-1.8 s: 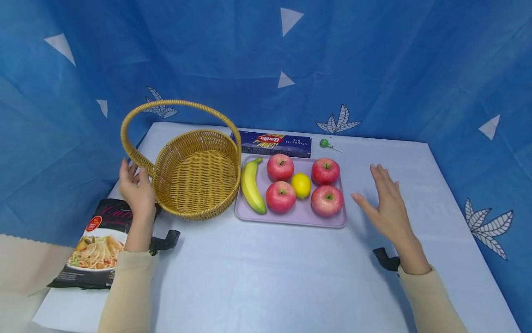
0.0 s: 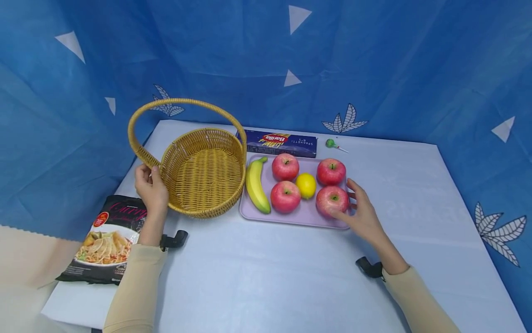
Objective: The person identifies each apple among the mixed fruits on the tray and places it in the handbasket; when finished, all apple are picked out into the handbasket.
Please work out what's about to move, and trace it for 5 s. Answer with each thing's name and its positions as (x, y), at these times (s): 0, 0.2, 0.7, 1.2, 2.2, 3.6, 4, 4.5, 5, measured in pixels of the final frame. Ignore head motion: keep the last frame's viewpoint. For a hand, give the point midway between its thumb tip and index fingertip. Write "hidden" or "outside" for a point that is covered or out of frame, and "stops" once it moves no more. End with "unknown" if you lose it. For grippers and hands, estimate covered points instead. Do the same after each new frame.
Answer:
pale red apple: (332, 201) (332, 201) (333, 201) (332, 202) (320, 192) (196, 153) (194, 157) (195, 166) (195, 165)
right hand: (341, 196) (337, 196) (336, 198) (336, 200) (322, 188) (194, 150) (192, 155) (195, 159) (197, 157)

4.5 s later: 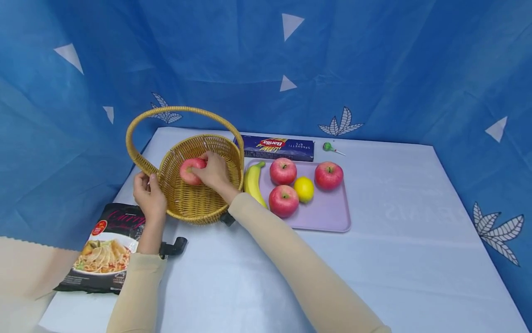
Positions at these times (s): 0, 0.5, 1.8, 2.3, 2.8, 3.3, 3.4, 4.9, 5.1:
right hand: (193, 164) (195, 163) (191, 163) (206, 178) (260, 181) (308, 172) (318, 168) (340, 162) (340, 163)

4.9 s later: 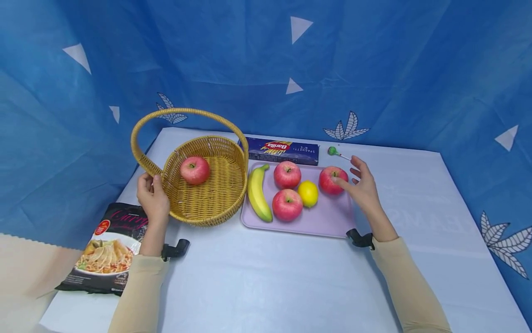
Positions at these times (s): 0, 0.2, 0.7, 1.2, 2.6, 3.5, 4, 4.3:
red apple: (333, 180) (333, 180) (333, 180) (333, 181) (337, 178) (279, 173) (221, 181) (213, 176)
right hand: (345, 166) (345, 168) (344, 172) (340, 175) (342, 173) (280, 169) (219, 177) (210, 172)

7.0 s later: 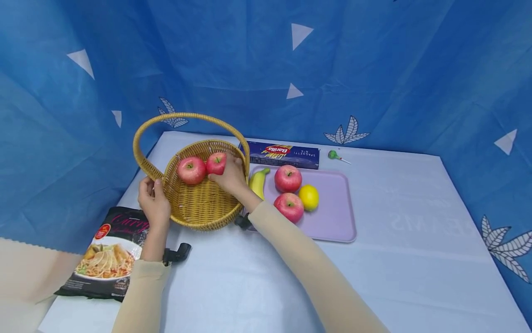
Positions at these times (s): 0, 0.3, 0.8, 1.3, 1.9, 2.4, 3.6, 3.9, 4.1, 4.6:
right hand: (215, 163) (210, 169) (213, 203) (266, 206) (299, 194) (296, 197) (289, 207) stops

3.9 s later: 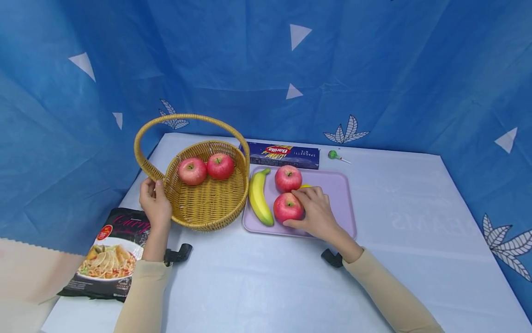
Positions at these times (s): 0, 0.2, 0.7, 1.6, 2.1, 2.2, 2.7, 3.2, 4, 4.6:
red apple: (288, 209) (288, 209) (287, 210) (283, 193) (246, 185) (235, 186) (206, 186) (192, 187) (186, 191) (188, 195)
right hand: (288, 208) (288, 208) (286, 209) (281, 192) (242, 185) (232, 186) (203, 185) (188, 185) (182, 191) (184, 194)

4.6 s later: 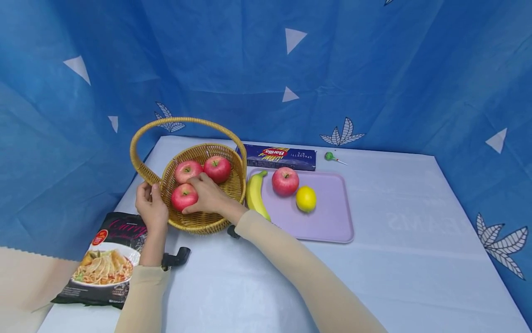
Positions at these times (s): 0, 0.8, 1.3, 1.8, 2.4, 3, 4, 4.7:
right hand: (181, 197) (179, 194) (184, 201) (223, 201) (271, 176) (285, 168) (286, 173) (285, 177)

